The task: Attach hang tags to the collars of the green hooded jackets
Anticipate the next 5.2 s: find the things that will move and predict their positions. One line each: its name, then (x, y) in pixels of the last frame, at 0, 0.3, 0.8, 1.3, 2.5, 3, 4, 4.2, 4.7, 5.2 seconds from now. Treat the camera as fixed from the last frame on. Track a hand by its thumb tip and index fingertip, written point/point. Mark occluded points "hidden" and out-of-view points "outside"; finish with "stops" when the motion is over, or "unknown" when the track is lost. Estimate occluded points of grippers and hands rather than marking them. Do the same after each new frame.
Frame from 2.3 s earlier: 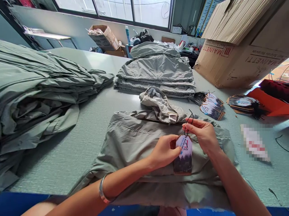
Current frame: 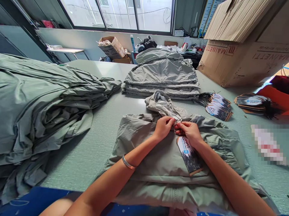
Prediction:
printed hang tag with black string: (189, 155) (189, 155) (188, 155) (182, 143) (179, 136) (181, 137) stops
left hand: (174, 120)/(176, 122) (177, 120)/(177, 121) (177, 120)/(178, 123) (174, 115)/(175, 116) (177, 116)/(178, 117) (182, 120)/(183, 121) (184, 125)/(184, 120) (182, 125)/(183, 120) (191, 126)/(189, 117) (191, 124)/(189, 123)
right hand: (176, 123)/(176, 125) (176, 123)/(175, 125) (175, 123)/(175, 125) (180, 120)/(178, 125) (179, 122)/(177, 123) (182, 119)/(180, 118) (197, 115)/(196, 118) (201, 112)/(200, 115) (194, 117)/(193, 120) (193, 118)/(192, 121)

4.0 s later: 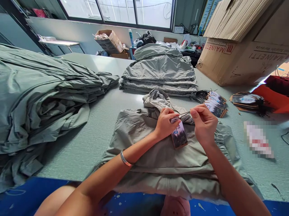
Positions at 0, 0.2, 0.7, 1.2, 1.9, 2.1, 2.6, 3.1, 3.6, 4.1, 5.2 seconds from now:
left hand: (180, 120)/(180, 116) (178, 120)/(179, 116) (186, 121)/(185, 112) (186, 118)/(184, 117) (177, 117)/(177, 118) (175, 116)/(176, 118) (174, 115)/(174, 119) (175, 117)/(174, 122) (176, 117)/(176, 120) (176, 117)/(176, 122) (177, 120)/(177, 122)
right hand: (192, 109)/(191, 112) (196, 106)/(195, 110) (189, 111)/(188, 114) (188, 112)/(187, 115) (195, 107)/(196, 109) (192, 109)/(194, 111) (191, 112)/(188, 110) (185, 126)/(182, 125) (181, 125)/(178, 124) (176, 120)/(175, 118) (178, 119)/(172, 119)

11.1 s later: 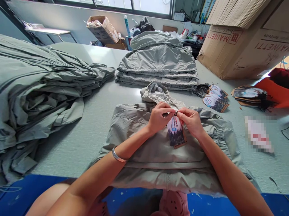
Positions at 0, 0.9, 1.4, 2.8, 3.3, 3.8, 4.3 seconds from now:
printed hang tag with black string: (176, 131) (176, 132) (176, 132) (175, 134) (179, 138) (178, 138) (177, 134)
right hand: (177, 114)/(176, 116) (176, 115)/(177, 117) (177, 115)/(177, 117) (172, 118)/(173, 115) (170, 118)/(175, 123) (170, 119)/(173, 122) (175, 114)/(177, 115)

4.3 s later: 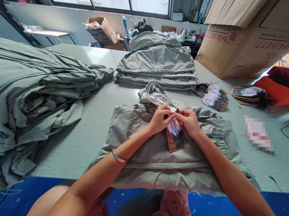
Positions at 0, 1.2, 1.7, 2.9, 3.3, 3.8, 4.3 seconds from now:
right hand: (174, 114)/(176, 115) (179, 110)/(178, 109) (182, 107)/(182, 111) (181, 108)/(181, 112) (180, 108)/(181, 113) (179, 109)/(180, 113) (181, 107)/(178, 110)

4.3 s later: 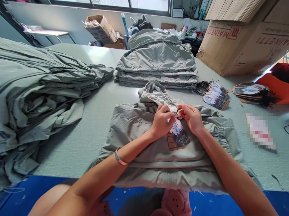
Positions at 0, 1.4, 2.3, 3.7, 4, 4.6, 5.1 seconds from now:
left hand: (176, 115)/(176, 119) (174, 113)/(175, 113) (178, 116)/(173, 122) (178, 118)/(174, 123) (178, 118)/(173, 124) stops
right hand: (181, 106)/(178, 109) (177, 112)/(176, 112) (175, 112)/(182, 121) (176, 113)/(182, 120) (176, 114)/(184, 121) (177, 113)/(185, 120) (179, 112)/(184, 119)

